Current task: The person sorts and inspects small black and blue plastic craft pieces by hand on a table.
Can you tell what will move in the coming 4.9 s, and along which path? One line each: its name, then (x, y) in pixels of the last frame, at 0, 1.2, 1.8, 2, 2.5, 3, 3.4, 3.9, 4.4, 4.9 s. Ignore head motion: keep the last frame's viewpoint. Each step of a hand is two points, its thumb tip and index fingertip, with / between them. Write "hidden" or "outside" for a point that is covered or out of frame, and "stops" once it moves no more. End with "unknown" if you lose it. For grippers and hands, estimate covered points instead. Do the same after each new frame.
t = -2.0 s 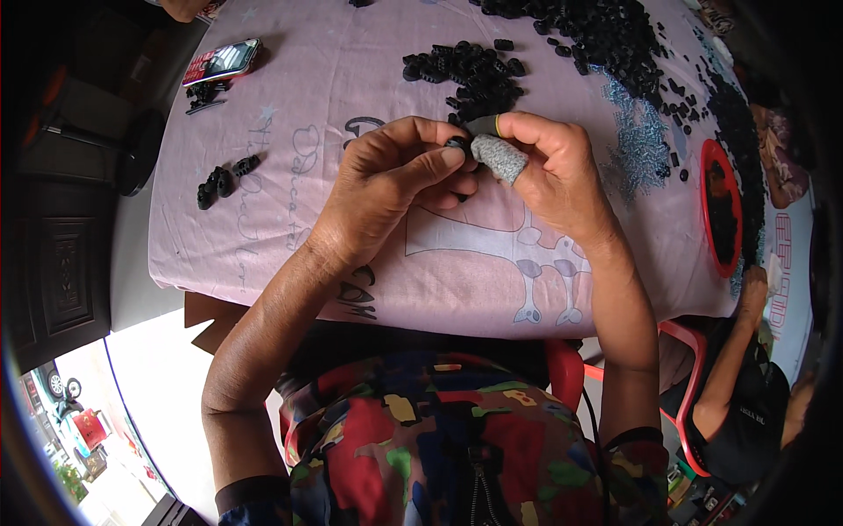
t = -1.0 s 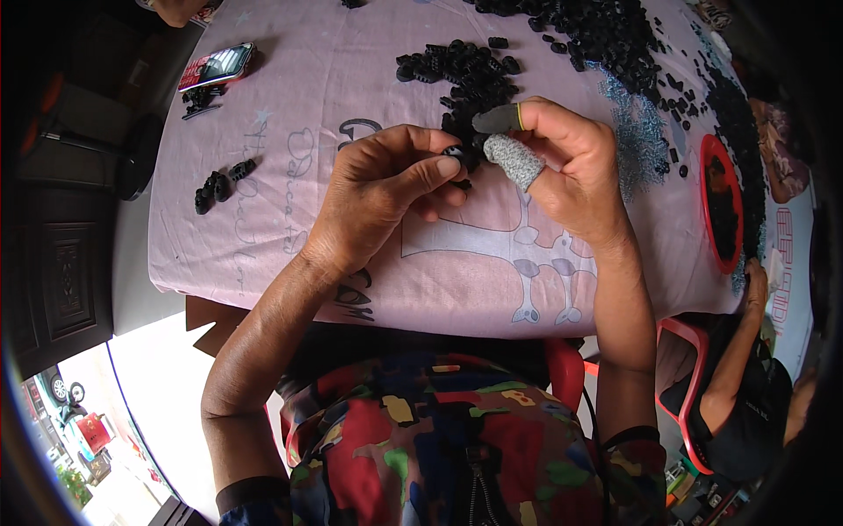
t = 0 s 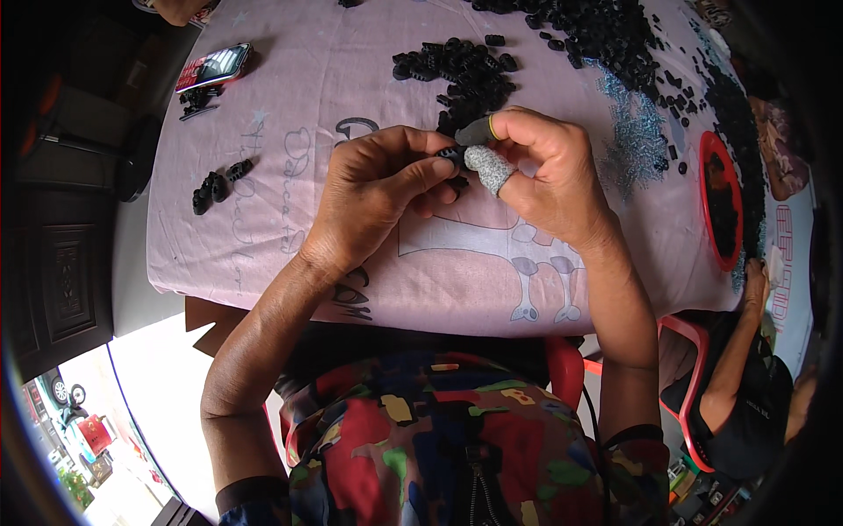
small black plastic piece: (449, 156) (450, 164) (451, 167) (449, 160) (445, 145) (450, 139) (455, 135) (462, 141) (457, 147) (464, 142)
left hand: (445, 160)/(451, 148) (445, 171)/(451, 161) (446, 173)/(450, 163) (446, 168)/(450, 158) (441, 150)/(451, 143) (444, 143)/(453, 144) (446, 139)/(457, 140) (452, 152)/(458, 148) (449, 153)/(456, 153) (417, 123)/(442, 129)
right hand: (489, 164)/(476, 140) (480, 171)/(480, 159) (476, 173)/(480, 165) (479, 169)/(475, 153) (475, 158)/(470, 133) (458, 170)/(462, 124) (453, 169)/(460, 120) (472, 162)/(472, 123) (491, 160)/(473, 128) (494, 155)/(478, 126)

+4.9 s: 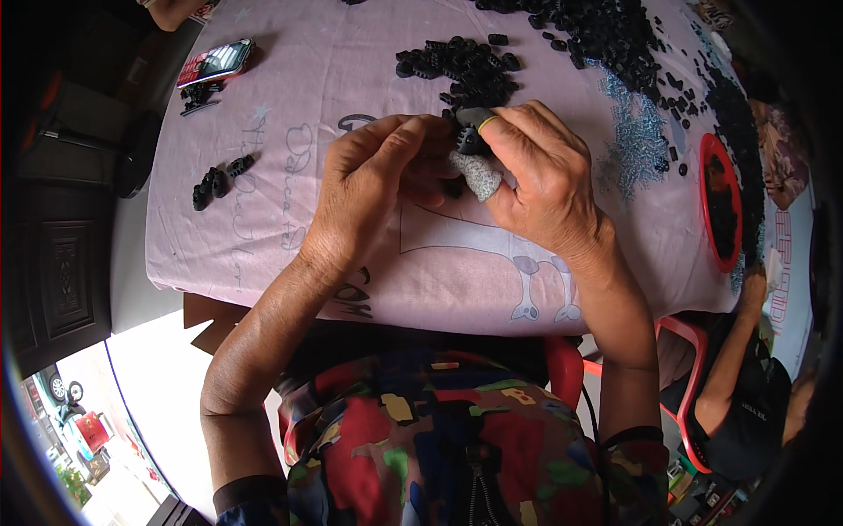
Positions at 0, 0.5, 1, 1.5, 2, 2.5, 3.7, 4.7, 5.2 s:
small black plastic piece: (469, 139) (400, 111) (217, 187) (199, 197) stops
left hand: (422, 120)/(447, 127) (393, 125)/(393, 132) (237, 176)/(230, 165) (337, 173)/(345, 133) (464, 211)/(464, 132) (467, 292)/(457, 192) (499, 188)/(510, 166) (512, 167)/(506, 178) (506, 166)/(500, 180)
right hand: (498, 154)/(483, 124) (481, 176)/(486, 157) (498, 137)/(487, 119) (597, 144)/(594, 127) (611, 172)/(611, 154) (605, 160)/(600, 137) (555, 175)/(557, 170) (576, 166)/(581, 151) (534, 181)/(537, 162)

